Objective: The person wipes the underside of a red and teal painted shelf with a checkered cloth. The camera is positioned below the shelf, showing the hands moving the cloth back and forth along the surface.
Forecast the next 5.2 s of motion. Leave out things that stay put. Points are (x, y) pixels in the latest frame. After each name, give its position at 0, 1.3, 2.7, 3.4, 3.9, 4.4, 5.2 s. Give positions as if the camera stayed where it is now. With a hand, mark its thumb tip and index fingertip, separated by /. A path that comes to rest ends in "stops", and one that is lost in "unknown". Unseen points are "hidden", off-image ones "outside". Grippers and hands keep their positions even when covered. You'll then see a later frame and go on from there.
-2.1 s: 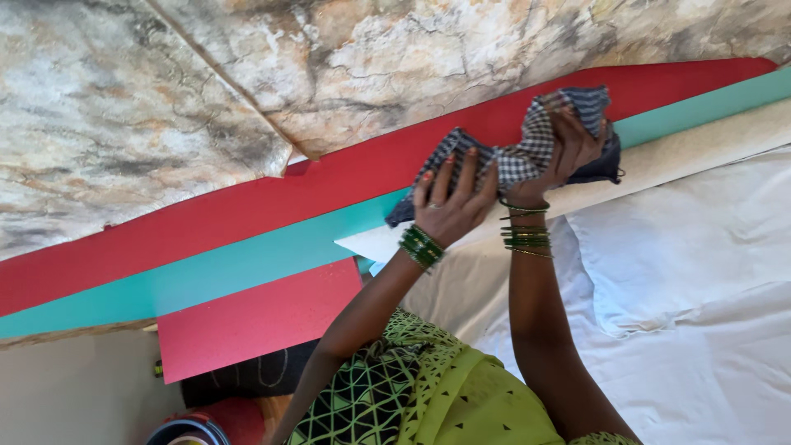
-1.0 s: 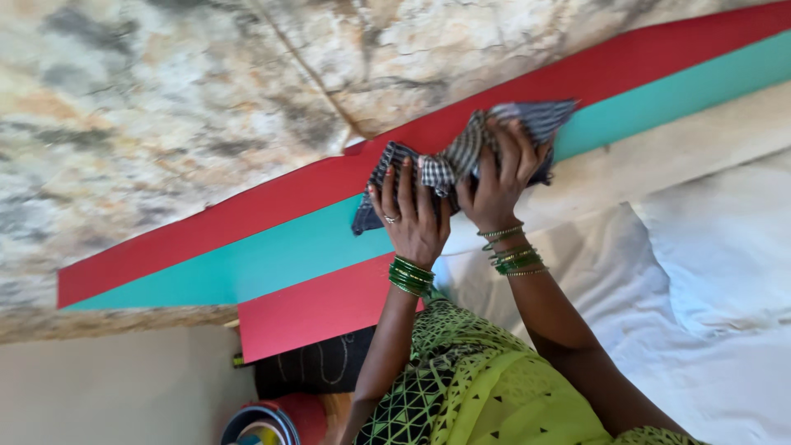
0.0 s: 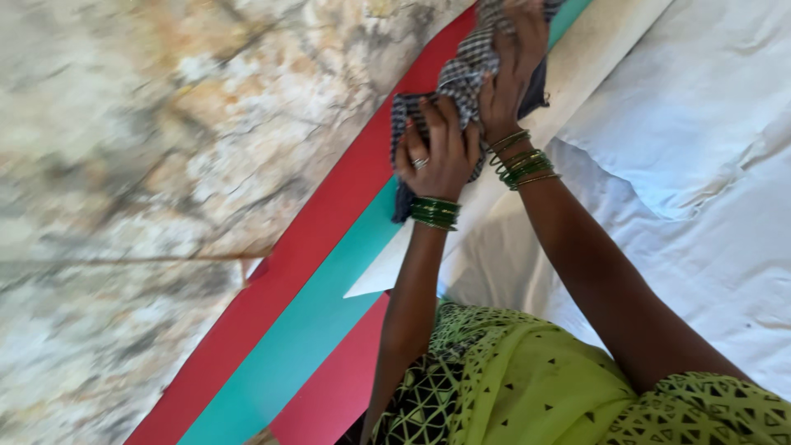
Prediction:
checkered cloth: (462, 89) (417, 196) (238, 382) (269, 379) (407, 241) (434, 219) (387, 230)
left hand: (469, 115)/(438, 96) (401, 222)/(388, 209) (238, 404)/(200, 382) (262, 386)/(226, 374) (390, 267)/(357, 256) (425, 243)/(394, 227) (385, 259)/(365, 235)
right hand: (489, 74)/(502, 30) (410, 156)/(431, 119) (216, 377)/(213, 335) (256, 383)/(242, 347) (399, 183)/(397, 180) (422, 175)/(420, 170) (379, 207)/(379, 183)

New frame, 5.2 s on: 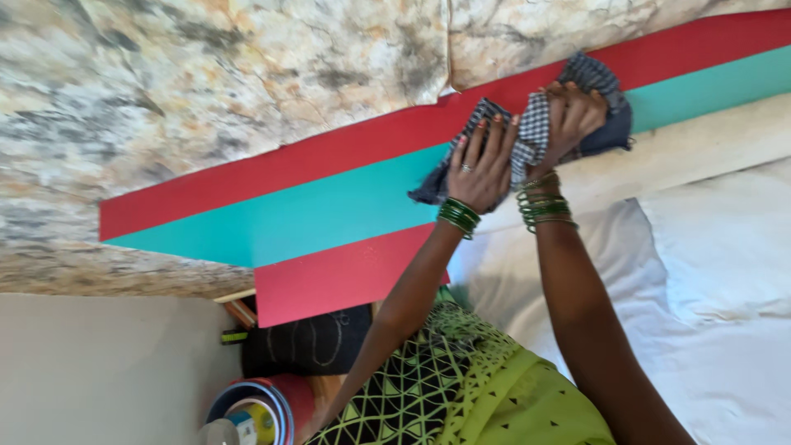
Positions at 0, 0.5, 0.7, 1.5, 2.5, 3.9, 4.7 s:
checkered cloth: (529, 133) (496, 145) (480, 151) (461, 158) (224, 220) (371, 174) (243, 213)
left hand: (507, 158)/(513, 123) (474, 163)/(478, 132) (460, 169)/(460, 137) (440, 172)/(433, 143) (231, 220)/(197, 198) (322, 175)/(312, 166) (189, 217)/(176, 209)
right hand: (539, 108)/(550, 90) (501, 113)/(510, 103) (481, 121)/(491, 108) (464, 126)/(475, 112) (211, 215)/(210, 188) (389, 139)/(426, 112) (250, 204)/(268, 177)

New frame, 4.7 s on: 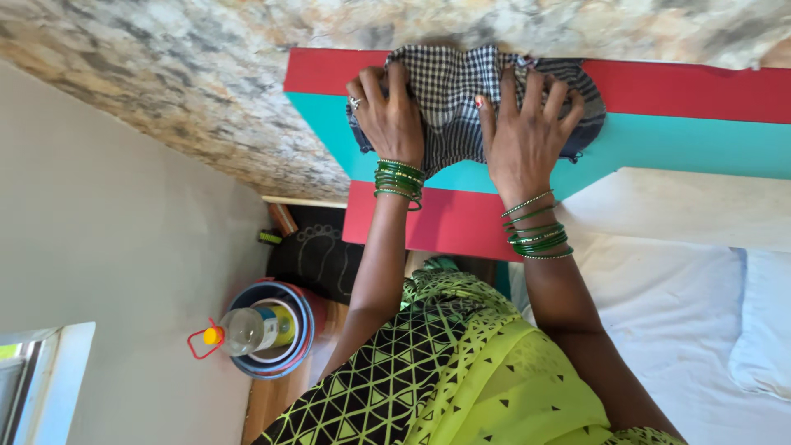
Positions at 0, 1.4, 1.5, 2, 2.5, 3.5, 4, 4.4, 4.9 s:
checkered cloth: (463, 105) (313, 72) (319, 79) (379, 94) (538, 111) (707, 172) (701, 166) outside (708, 183)
left hand: (399, 87)/(400, 73) (277, 69)/(258, 49) (287, 84)/(263, 64) (378, 106)/(342, 94) (526, 127)/(527, 99) (662, 176)/(723, 163) (642, 190)/(657, 162) (764, 195)/outside (678, 189)/(698, 164)
right hand: (483, 98)/(515, 77) (304, 81)/(293, 53) (308, 84)/(296, 61) (390, 101)/(384, 76) (557, 106)/(571, 83) (702, 148)/(759, 149) (704, 154)/(778, 156) (747, 162)/(777, 153) (676, 160)/(722, 151)

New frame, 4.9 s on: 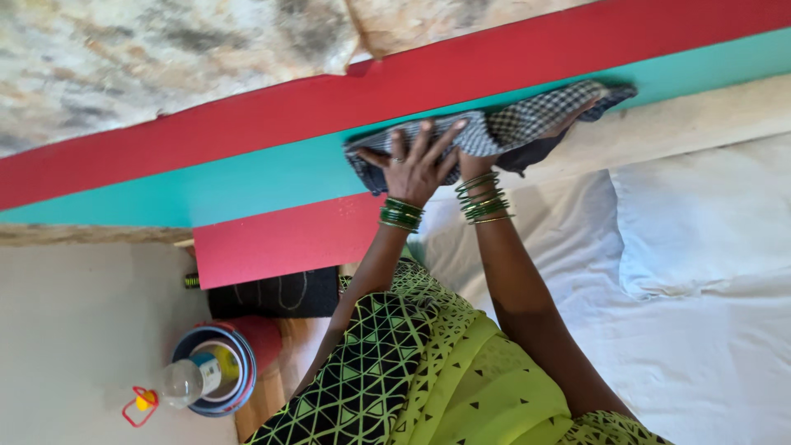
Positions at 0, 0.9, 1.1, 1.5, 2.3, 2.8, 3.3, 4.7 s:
checkered cloth: (488, 132) (222, 173) (179, 185) (87, 209) (140, 219) (186, 212) (330, 158) (355, 189)
left hand: (459, 151)/(456, 126) (208, 197)/(146, 163) (147, 198)/(59, 184) (42, 217)/outside (105, 232)/(47, 233) (197, 227)/(186, 225) (300, 181)/(293, 157) (327, 204)/(337, 184)
right hand: (464, 112)/(498, 90) (249, 165)/(262, 135) (211, 171)/(233, 148) (121, 198)/(124, 172) (178, 222)/(149, 210) (203, 222)/(190, 199) (323, 151)/(349, 140) (386, 166)/(412, 159)

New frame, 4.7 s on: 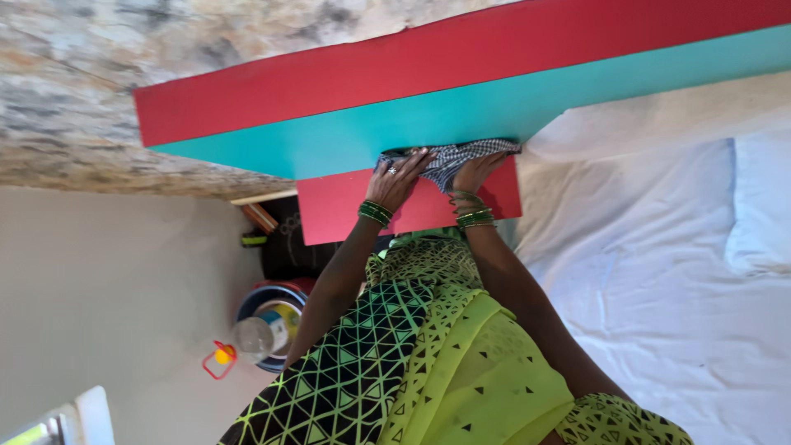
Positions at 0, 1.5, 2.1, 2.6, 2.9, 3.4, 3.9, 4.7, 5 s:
checkered cloth: (447, 161) (477, 101) (523, 99) (501, 109) (492, 97) (371, 93) (313, 97) (402, 75) (462, 59)
left hand: (415, 176)/(430, 154) (446, 139)/(455, 107) (481, 140)/(500, 109) (465, 144)/(480, 115) (448, 134)/(450, 101) (361, 116)/(330, 82) (324, 108)/(301, 79) (405, 100)/(403, 78) (456, 87)/(456, 80)
right hand: (483, 137)/(510, 131) (504, 97)/(562, 73) (531, 82)/(603, 86) (510, 91)/(573, 94) (532, 96)/(594, 69) (346, 91)/(395, 54) (300, 106)/(319, 65) (387, 92)/(420, 43) (459, 67)/(498, 15)

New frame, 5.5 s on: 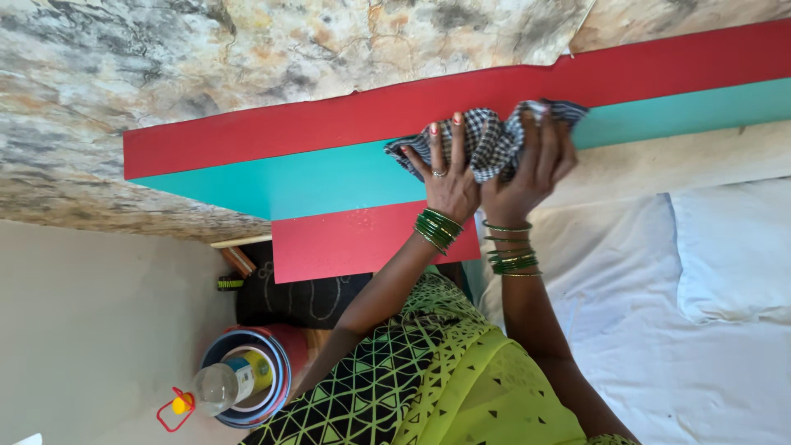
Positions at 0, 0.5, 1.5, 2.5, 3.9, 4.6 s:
checkered cloth: (491, 141) (526, 126) (240, 191) (374, 221) (390, 203) (446, 184)
left hand: (475, 169)/(470, 166) (498, 158)/(507, 120) (254, 197)/(227, 175) (367, 248)/(361, 220) (385, 228)/(382, 204) (461, 206)/(442, 179)
right hand: (486, 153)/(530, 113) (519, 109)/(564, 77) (237, 194)/(233, 165) (395, 237)/(396, 220) (396, 215)/(405, 193) (456, 183)/(494, 164)

